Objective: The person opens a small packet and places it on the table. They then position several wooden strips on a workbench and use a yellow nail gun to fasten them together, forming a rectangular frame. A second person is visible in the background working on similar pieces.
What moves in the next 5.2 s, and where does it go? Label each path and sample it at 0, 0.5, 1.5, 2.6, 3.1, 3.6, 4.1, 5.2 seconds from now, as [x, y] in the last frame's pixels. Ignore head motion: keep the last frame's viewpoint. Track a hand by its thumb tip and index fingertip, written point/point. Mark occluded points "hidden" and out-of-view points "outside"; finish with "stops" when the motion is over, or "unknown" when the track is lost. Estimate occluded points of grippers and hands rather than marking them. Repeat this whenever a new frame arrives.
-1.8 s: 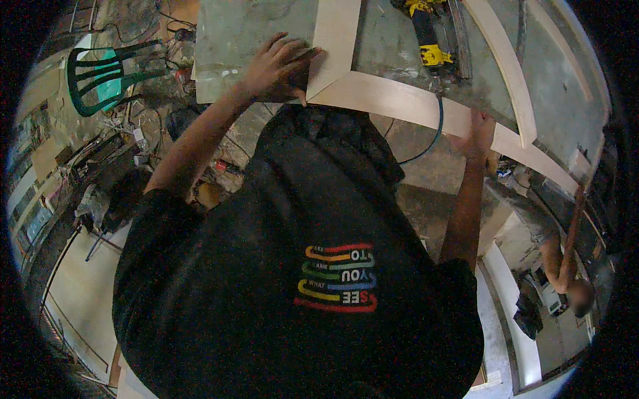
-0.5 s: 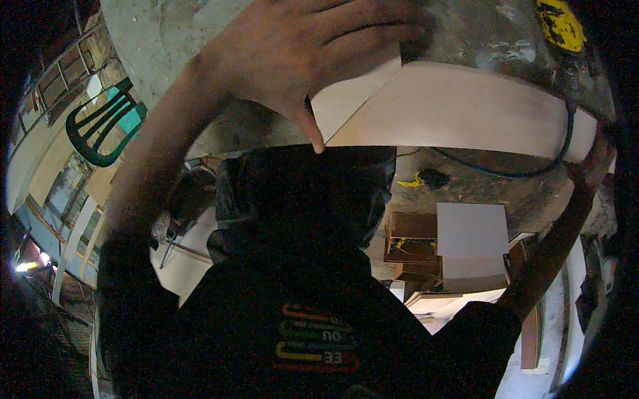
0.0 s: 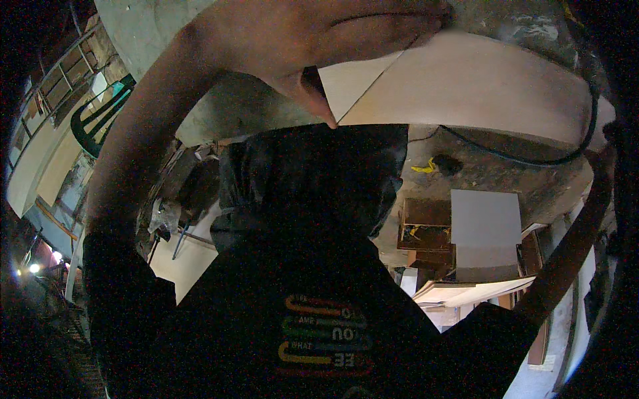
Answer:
yellow pneumatic nail gun: hidden hidden hidden hidden hidden [576, 298] [486, 249] [475, 232]
left hand: [350, 113]/[433, 22] [371, 111]/[441, 13] [270, 114]/[310, 60] [314, 108]/[378, 50] [325, 123]/[388, 49] [351, 136]/[375, 59] [331, 140]/[349, 76] [316, 136]/[345, 83]

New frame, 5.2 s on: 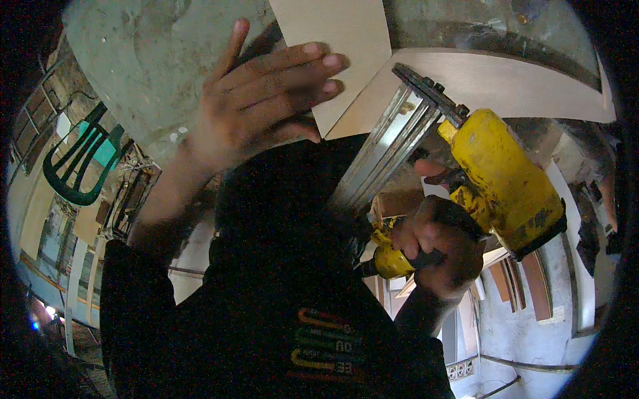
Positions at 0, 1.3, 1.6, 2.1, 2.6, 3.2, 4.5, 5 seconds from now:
yellow pneumatic nail gun: [454, 185] [347, 114] [358, 114] [412, 143] [406, 190] [409, 190] [413, 201] [410, 197]
left hand: [310, 132]/[333, 84] [255, 144]/[256, 107] [270, 138]/[271, 94] [292, 112]/[307, 77] [295, 135]/[295, 106] [297, 132]/[292, 107] [303, 130]/[306, 99] [297, 127]/[294, 102]
right hand: [433, 228]/[415, 173] [318, 146]/[332, 125] [341, 134]/[356, 109] [396, 167]/[392, 153] [388, 213]/[395, 167] [389, 211]/[393, 172] [396, 214]/[401, 183] [396, 213]/[398, 170]

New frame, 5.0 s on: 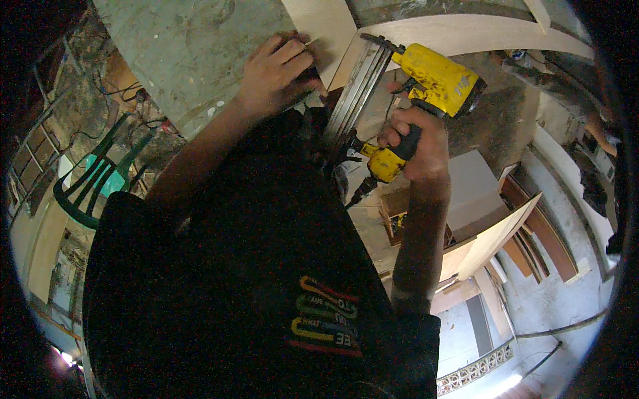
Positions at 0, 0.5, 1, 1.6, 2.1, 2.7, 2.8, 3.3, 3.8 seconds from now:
yellow pneumatic nail gun: [404, 102] [442, 159] [410, 157] [429, 160] [496, 146] outside outside outside outside
left hand: [313, 84]/[311, 61] [317, 67]/[358, 23] [323, 84]/[362, 21] [325, 81]/[374, 16] [347, 38]/outside [346, 41]/outside [347, 38]/outside outside outside
right hand: [398, 111]/[390, 88] [435, 165]/[434, 146] [393, 169]/[401, 151] [413, 172]/[412, 178] [477, 142]/[500, 126] outside outside outside [353, 40]/outside

